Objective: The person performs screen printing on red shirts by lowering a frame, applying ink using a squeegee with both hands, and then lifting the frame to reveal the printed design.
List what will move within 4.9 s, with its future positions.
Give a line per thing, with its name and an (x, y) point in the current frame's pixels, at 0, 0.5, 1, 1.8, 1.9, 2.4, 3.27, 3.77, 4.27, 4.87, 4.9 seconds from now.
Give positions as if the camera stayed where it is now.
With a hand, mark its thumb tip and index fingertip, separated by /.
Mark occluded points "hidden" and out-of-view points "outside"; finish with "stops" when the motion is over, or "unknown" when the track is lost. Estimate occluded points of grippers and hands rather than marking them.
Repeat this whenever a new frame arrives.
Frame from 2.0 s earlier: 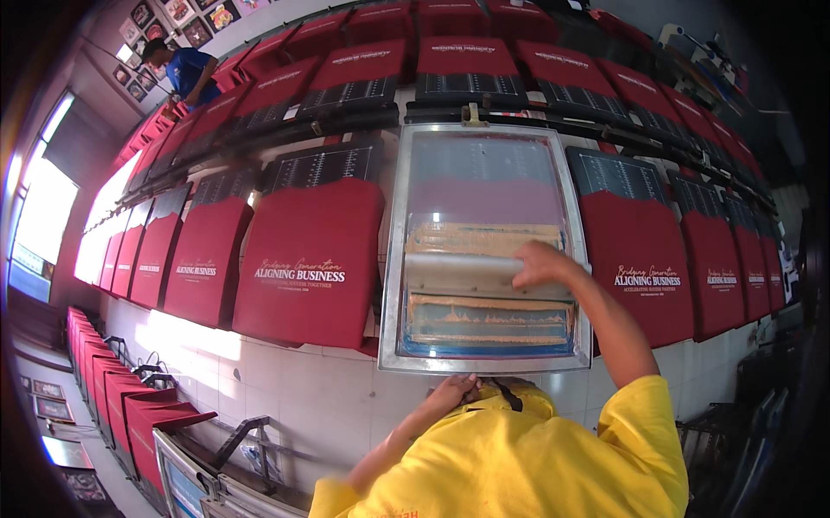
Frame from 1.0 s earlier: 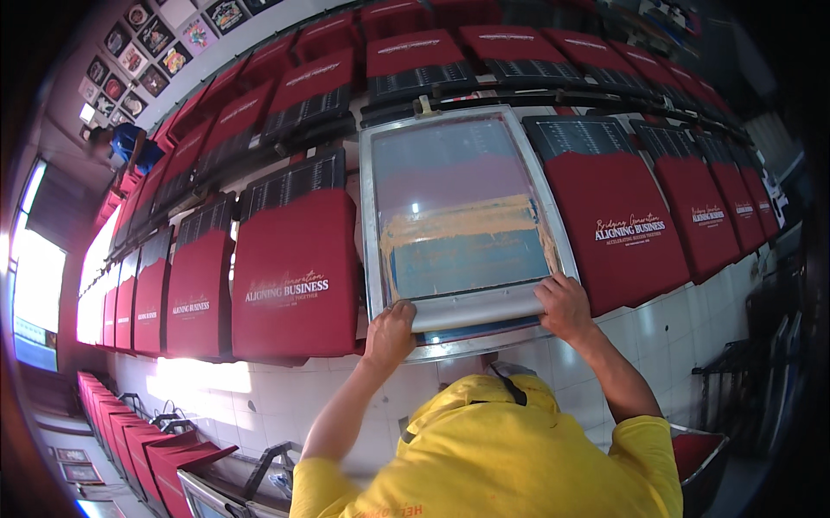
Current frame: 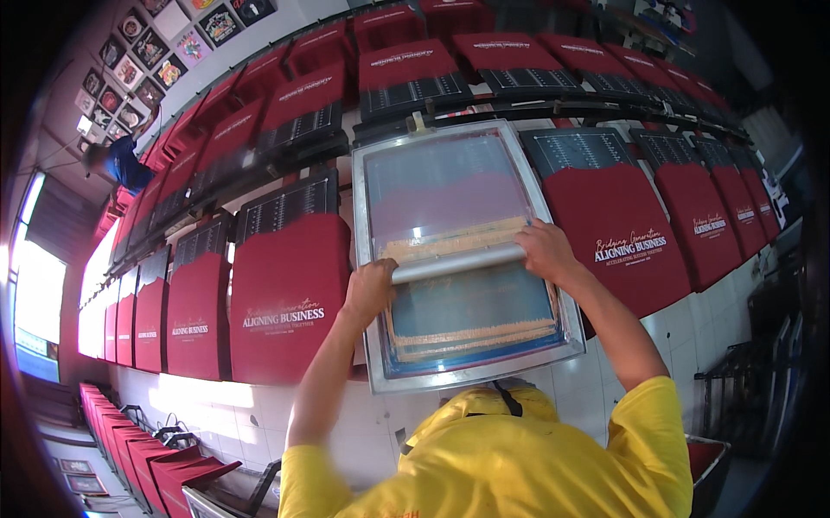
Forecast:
aluminium screen printing frame: (460, 246) (460, 246) (460, 246) (458, 240) (458, 241) (458, 244) (454, 227) stops
metal-handled squeegee: (459, 263) (477, 356) (480, 359) (476, 356) (476, 357) (478, 358) (467, 338) (464, 343) (458, 348) stops
left hand: (386, 284)/(394, 268) (409, 380)/(417, 359) (419, 381)/(406, 352) (363, 344)/(363, 340) (361, 345)/(363, 342) (358, 340)/(362, 344) (350, 319)/(357, 338) (341, 323)/(352, 332) (334, 326)/(335, 331) (324, 330)/(329, 334) (325, 330)/(328, 332)
right hand: (528, 253)/(524, 248) (542, 359)/(540, 339) (549, 348)/(561, 323) (574, 298)/(573, 293) (573, 299)/(572, 293) (572, 300)/(570, 294) (560, 285)/(558, 279) (560, 285)/(557, 280) (558, 290)/(557, 284) stops

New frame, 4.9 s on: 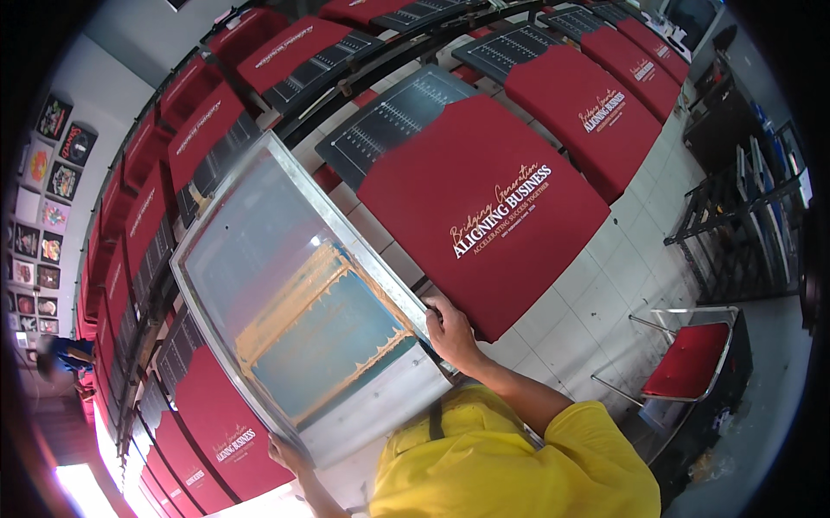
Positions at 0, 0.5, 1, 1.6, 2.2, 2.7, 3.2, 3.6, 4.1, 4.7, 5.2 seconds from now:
aluminium screen printing frame: (298, 294) (301, 293) (301, 292) (300, 288) (300, 293) (294, 296) (244, 359) (230, 400) (228, 393) stops
metal-handled squeegee: (371, 407) (370, 406) (372, 406) (371, 400) (374, 401) (382, 398) (322, 455) (296, 481) (289, 471) stops
left hand: (269, 433)/(276, 428) (268, 432)/(273, 430) (269, 431)/(274, 431) (270, 429)/(275, 430) (271, 431)/(286, 437) (284, 423)/(293, 419) (244, 464)/(249, 459) (234, 484)/(240, 479) (232, 476)/(240, 474) stops
right hand: (429, 312)/(427, 301) (428, 313)/(426, 302) (428, 311)/(427, 300) (429, 309)/(427, 298) (433, 303)/(430, 293) (451, 297)/(446, 286) (393, 377)/(391, 363) (334, 422)/(333, 411) (324, 421)/(321, 409) (324, 420)/(322, 409) (318, 422)/(314, 413)

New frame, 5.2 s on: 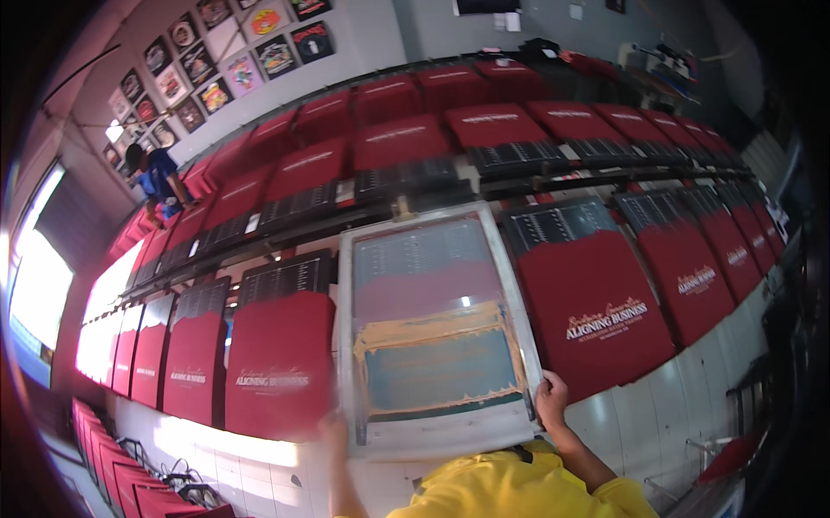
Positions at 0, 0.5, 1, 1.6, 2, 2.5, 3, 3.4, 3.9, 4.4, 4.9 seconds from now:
metal-handled squeegee: (449, 430) (447, 428) (442, 430) (450, 425) (446, 405) (439, 352) (439, 340) (439, 335) (443, 363) (444, 407) (444, 407)
left hand: (333, 411)/(338, 418) (338, 408)/(346, 413) (333, 403)/(336, 406) (431, 469)/(442, 472) (443, 453)/(458, 458) (442, 452)/(448, 466) (442, 452)/(447, 467) (440, 453)/(447, 464) (442, 448)/(446, 460) (382, 428)/(386, 407) (376, 421)/(381, 404)
right hand: (544, 380)/(542, 372) (539, 383)/(539, 374) (538, 378)/(538, 369) (479, 445)/(463, 419) (474, 415)/(469, 403) (464, 357)/(459, 350) (464, 347)/(458, 339) (462, 343)/(464, 331) (470, 374)/(471, 361) (469, 413)/(466, 400) (519, 409)/(511, 396)

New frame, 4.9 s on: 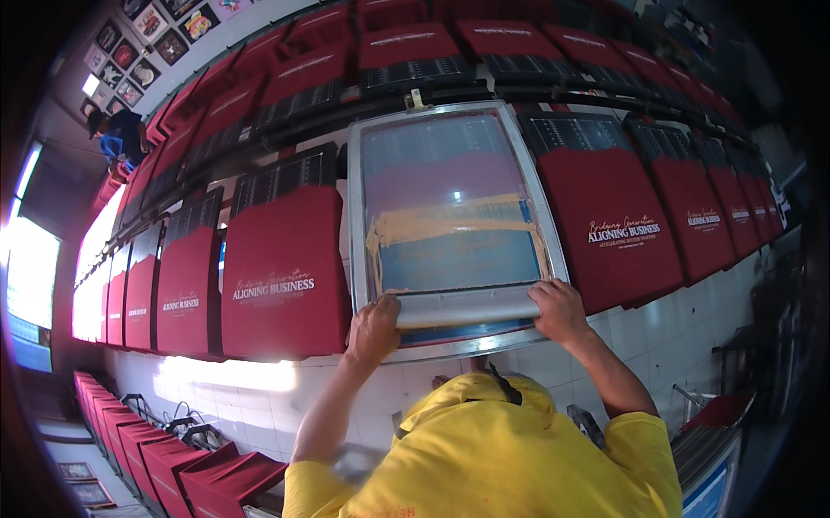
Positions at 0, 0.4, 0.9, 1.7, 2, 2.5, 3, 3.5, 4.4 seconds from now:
aluminium screen printing frame: (451, 220) (451, 220) (451, 220) (451, 220) (450, 219) (449, 219) (377, 231) (303, 257) (294, 251)
metal-handled squeegee: (464, 307) (465, 324) (452, 238) (465, 334) (468, 334) (473, 337) (388, 359) (310, 364) (299, 355)
left hand: (388, 327)/(394, 307) (391, 342)/(397, 320) (378, 256)/(383, 247) (402, 363)/(405, 335) (370, 327)/(357, 311) (358, 313)/(363, 312) (283, 330)/(287, 326) (232, 335)/(238, 334) (226, 327)/(232, 328)
right hand: (541, 311)/(534, 296) (537, 320)/(532, 304) (528, 233)/(523, 228) (523, 352)/(530, 319) (566, 279)/(571, 269) (572, 273)/(570, 280) (511, 293)/(512, 295) (408, 314)/(416, 309) (394, 303)/(398, 310)

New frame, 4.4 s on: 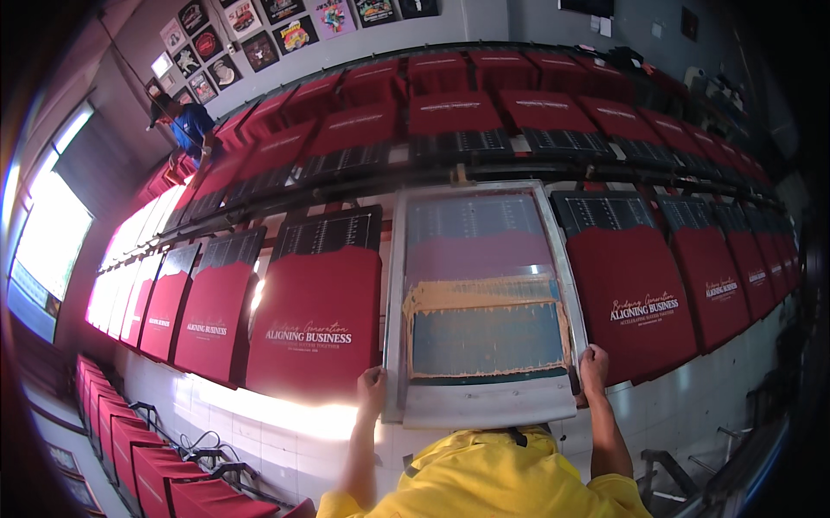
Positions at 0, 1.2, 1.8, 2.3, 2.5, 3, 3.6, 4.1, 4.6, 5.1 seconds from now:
aluminium screen printing frame: (482, 293) (482, 295) (482, 295) (482, 295) (482, 295) (482, 295) (483, 297) (475, 290) (361, 307) (330, 299)
metal-handled squeegee: (489, 403) (490, 370) (484, 371) (481, 310) (489, 362) (485, 402) (488, 405) (483, 409) (362, 417) (327, 396)
left hand: (383, 370)/(386, 372) (411, 383)/(422, 366) (408, 380)/(420, 363) (405, 320)/(417, 305) (406, 374)/(420, 355) (414, 424)/(425, 396) (380, 371)/(379, 379) (371, 372)/(374, 375) (267, 373)/(277, 377) (249, 355)/(258, 367)
right hand: (588, 347)/(585, 354) (565, 373)/(559, 359) (555, 370)/(549, 355) (557, 309)/(551, 302) (567, 362)/(556, 347) (542, 423)/(551, 389) (583, 350)/(580, 351) (592, 353)/(588, 358) (474, 380)/(475, 383) (426, 361)/(429, 368)

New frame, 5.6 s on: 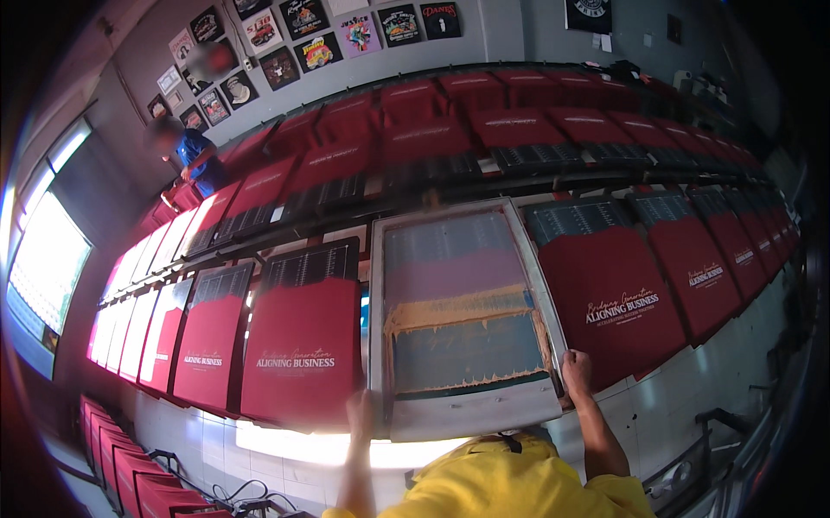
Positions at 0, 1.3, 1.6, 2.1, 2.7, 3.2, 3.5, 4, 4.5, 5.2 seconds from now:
metal-handled squeegee: (476, 409) (477, 399) (470, 353) (462, 323) (458, 324) (469, 351) (477, 392) (476, 386) (477, 410) (465, 327)
left hand: (366, 389)/(374, 396) (467, 441)/(477, 443) (467, 431)/(483, 438) (467, 433)/(476, 443) (466, 436)/(474, 447) (467, 431)/(478, 441) (453, 441)/(450, 420) (408, 402)/(414, 394) (409, 420)/(415, 406) (396, 341)/(404, 328)
right hand: (569, 350)/(566, 357) (498, 404)/(493, 395) (497, 367)/(491, 350) (487, 329)/(480, 318) (481, 328)/(479, 318) (493, 355)/(494, 342) (504, 394)/(499, 384) (546, 376)/(540, 370) (546, 400)/(540, 392) (533, 315)/(528, 312)

